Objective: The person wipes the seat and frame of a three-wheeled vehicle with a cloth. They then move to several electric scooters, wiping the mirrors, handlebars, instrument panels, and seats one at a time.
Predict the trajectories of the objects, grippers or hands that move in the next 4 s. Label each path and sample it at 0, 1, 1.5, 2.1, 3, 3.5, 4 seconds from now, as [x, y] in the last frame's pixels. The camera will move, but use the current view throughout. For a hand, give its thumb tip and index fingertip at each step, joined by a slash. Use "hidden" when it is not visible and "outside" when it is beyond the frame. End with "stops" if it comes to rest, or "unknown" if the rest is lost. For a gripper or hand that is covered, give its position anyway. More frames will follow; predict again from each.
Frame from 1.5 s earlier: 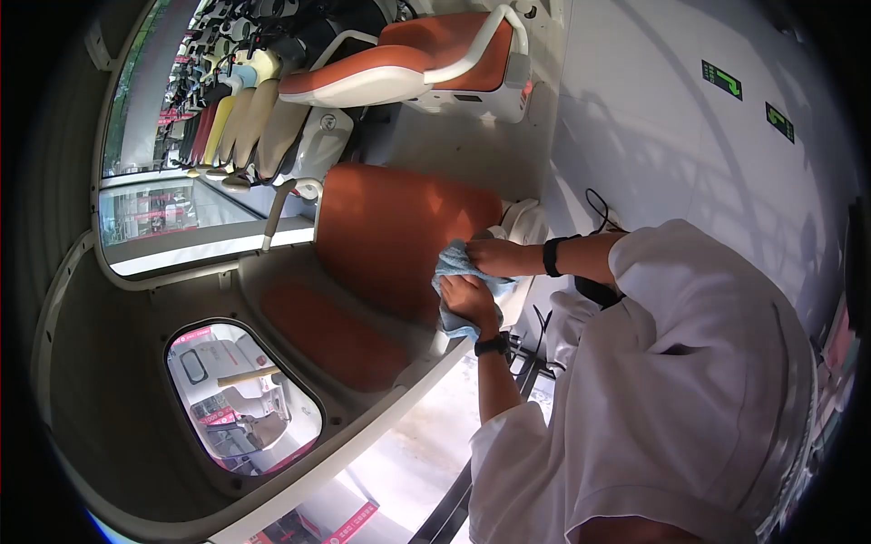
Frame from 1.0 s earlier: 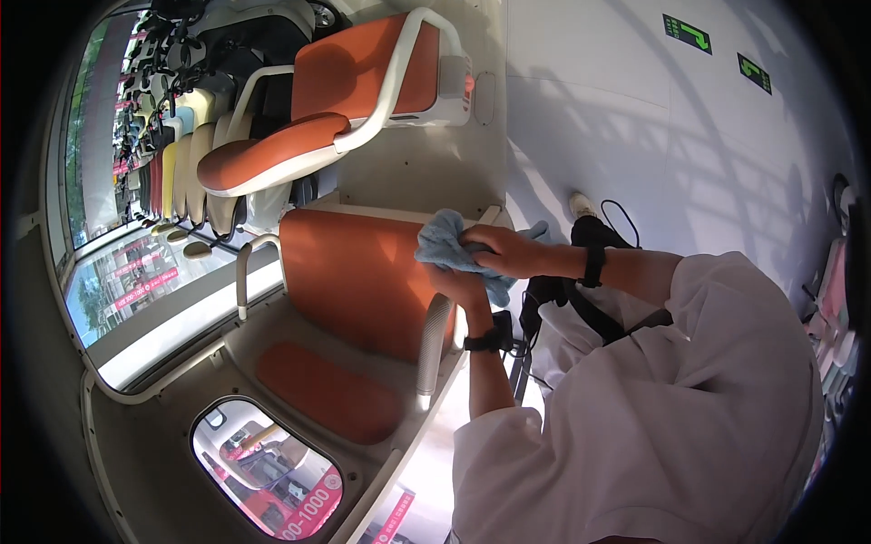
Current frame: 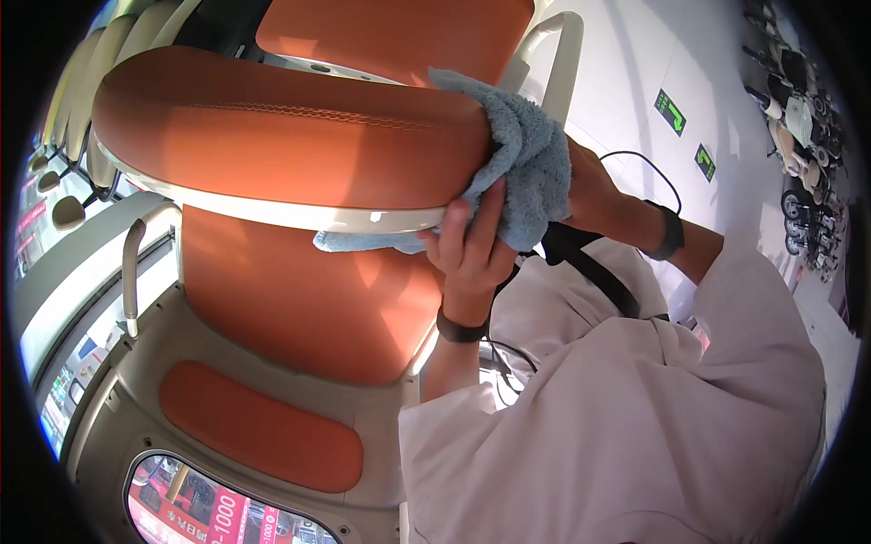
light blue cleaning cloth: [517, 163] [503, 150] [520, 121] [490, 111] hidden hidden hidden
left hand: [524, 207]/[511, 193] [512, 163]/[515, 176] [539, 51]/[537, 56] [501, 127]/[496, 135] unknown
right hand: [537, 200]/[520, 178] [535, 141]/[509, 125] [545, 45]/[535, 28] [522, 116]/[511, 91] unknown

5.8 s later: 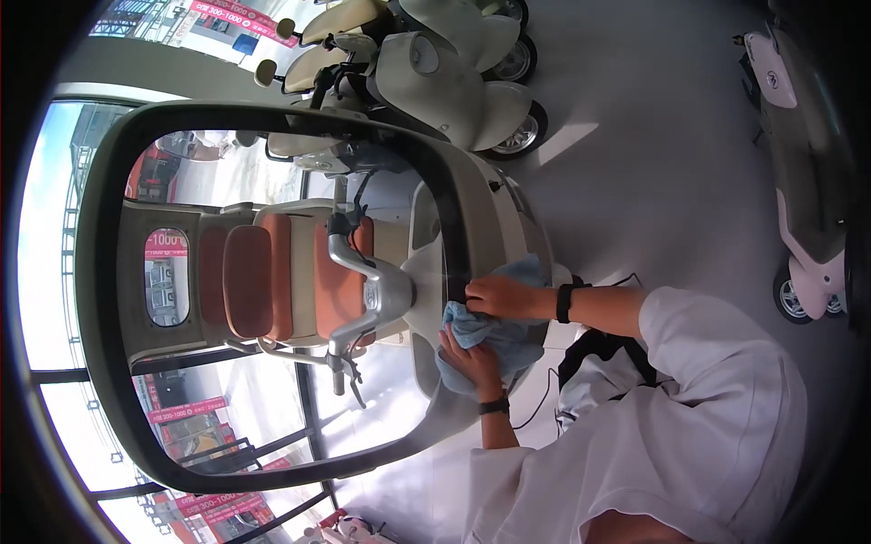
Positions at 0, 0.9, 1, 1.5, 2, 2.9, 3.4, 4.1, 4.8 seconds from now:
light blue cleaning cloth: [485, 333] [480, 194] [475, 187] [295, 129] [332, 146] [336, 152] [451, 173] [503, 220] [487, 206]
left hand: [476, 338]/[458, 323] [472, 197]/[452, 187] [466, 194]/[443, 188] [313, 130]/[269, 150] [349, 145]/[300, 166] [352, 154]/[307, 169] [467, 178]/[439, 184] [514, 215]/[488, 217] [499, 215]/[483, 222]
right hand: [483, 311]/[477, 308] [474, 171]/[462, 169] [468, 162]/[451, 164] [308, 125]/[273, 115] [358, 141]/[312, 127] [351, 139]/[315, 133] [463, 157]/[433, 158] [520, 196]/[497, 204] [497, 186]/[479, 188]

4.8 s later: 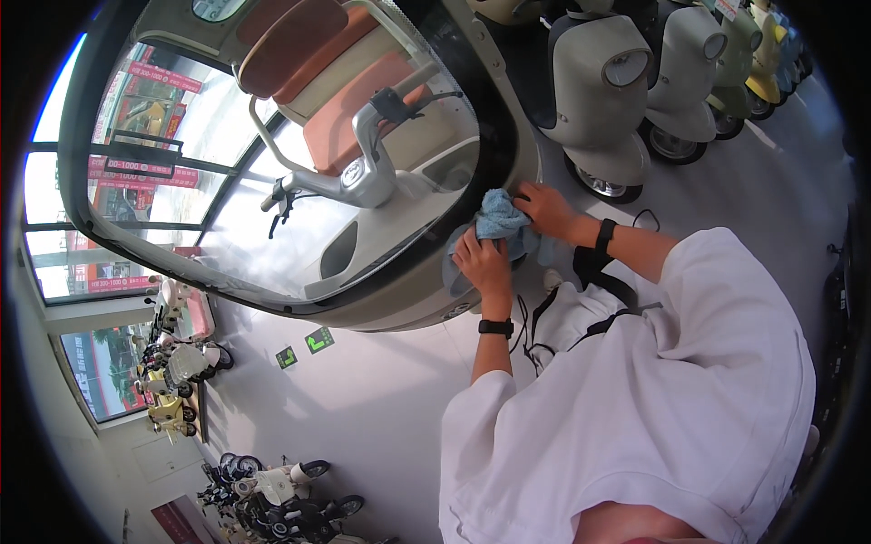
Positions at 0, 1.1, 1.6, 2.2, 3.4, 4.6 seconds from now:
light blue cleaning cloth: [501, 222] [622, 102] [607, 29] [600, 43] outside outside
left hand: [499, 237]/[482, 229] [622, 103]/[602, 92] [579, 44]/[574, 47] [593, 57]/[569, 43] [604, 8]/outside outside
right hand: [527, 217]/[514, 204] [643, 142]/[632, 120] [636, 38]/[628, 17] [609, 59]/[613, 38] [617, 16]/outside outside

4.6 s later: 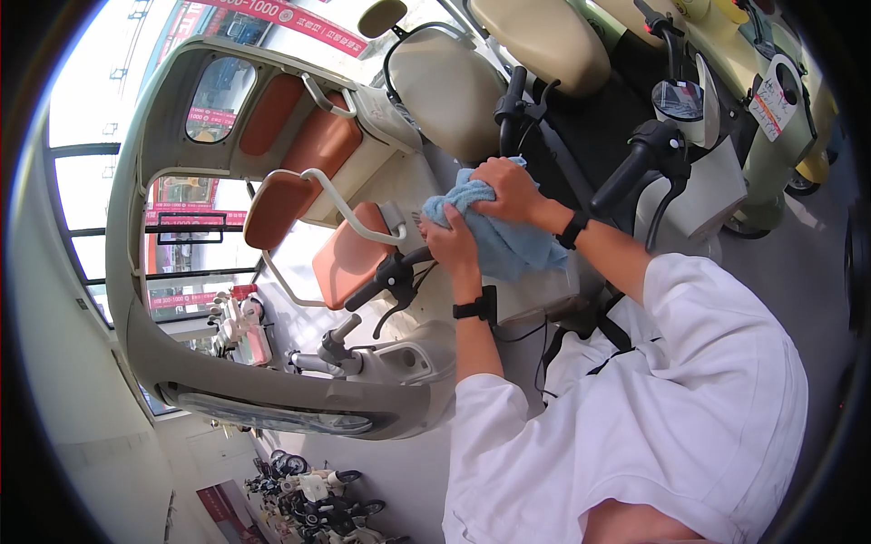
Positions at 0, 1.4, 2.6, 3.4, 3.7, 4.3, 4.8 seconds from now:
light blue cleaning cloth: [490, 224] [529, 275] [687, 290] [694, 177] [714, 161] [678, 191] [712, 169]
left hand: [442, 205]/[432, 207] [537, 289]/[520, 270] [687, 288]/[678, 276] [688, 203]/[681, 177] [719, 186]/[708, 160] [677, 221]/[653, 213] [719, 199]/[708, 176]
right hand: [475, 204]/[477, 183] [551, 305]/[548, 277] [691, 306]/[697, 276] [698, 212]/[702, 171] [721, 193]/[720, 158] [694, 226]/[685, 197] [722, 211]/[718, 180]

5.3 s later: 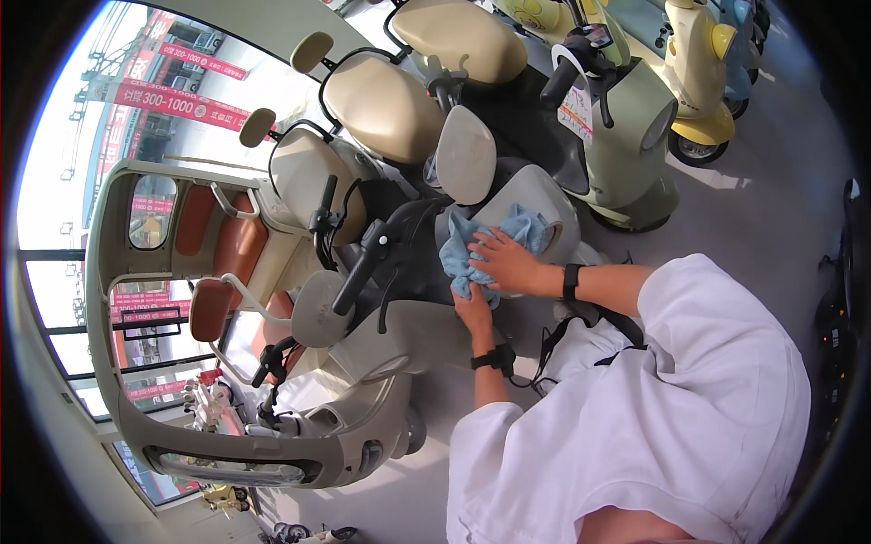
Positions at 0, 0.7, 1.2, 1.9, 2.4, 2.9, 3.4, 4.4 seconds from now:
light blue cleaning cloth: [476, 249] [518, 231] [556, 247] [648, 84] [631, 83] [612, 129] [636, 93] [586, 58]
left hand: [476, 279]/[463, 274] [534, 267]/[520, 244] [559, 255]/[540, 235] [643, 120]/[635, 92] [648, 112]/[626, 85] [623, 173]/[594, 164] [661, 120]/[645, 99] [545, 42]/[550, 53]
right hand: [489, 283]/[472, 259] [548, 250]/[539, 236] [567, 244]/[563, 231] [662, 112]/[657, 80] [645, 104]/[632, 82] [621, 163]/[605, 141] [662, 119]/[643, 94] [555, 21]/[560, 33]

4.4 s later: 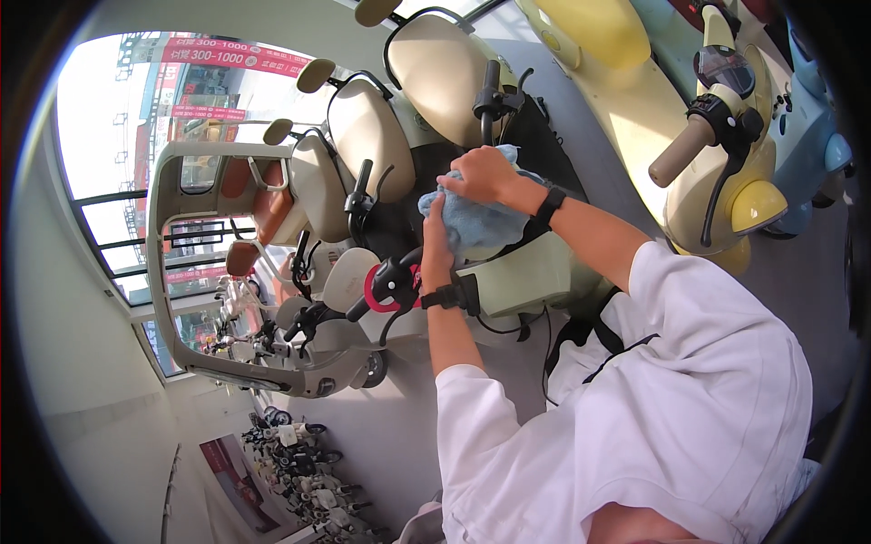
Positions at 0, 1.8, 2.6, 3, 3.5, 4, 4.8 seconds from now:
light blue cleaning cloth: [482, 215] [510, 252] [524, 231] [508, 252] [534, 263] [554, 258] [665, 295]
left hand: [439, 193]/[455, 194] [509, 282]/[492, 272] [466, 237]/[463, 236] [485, 280]/[477, 272] [543, 302]/[516, 284] [565, 289]/[549, 273] [664, 304]/[656, 286]
right hand: [442, 182]/[465, 178] [526, 280]/[513, 257] [466, 239]/[474, 227] [485, 283]/[473, 269] [556, 299]/[540, 275] [566, 294]/[570, 268] [679, 308]/[681, 279]

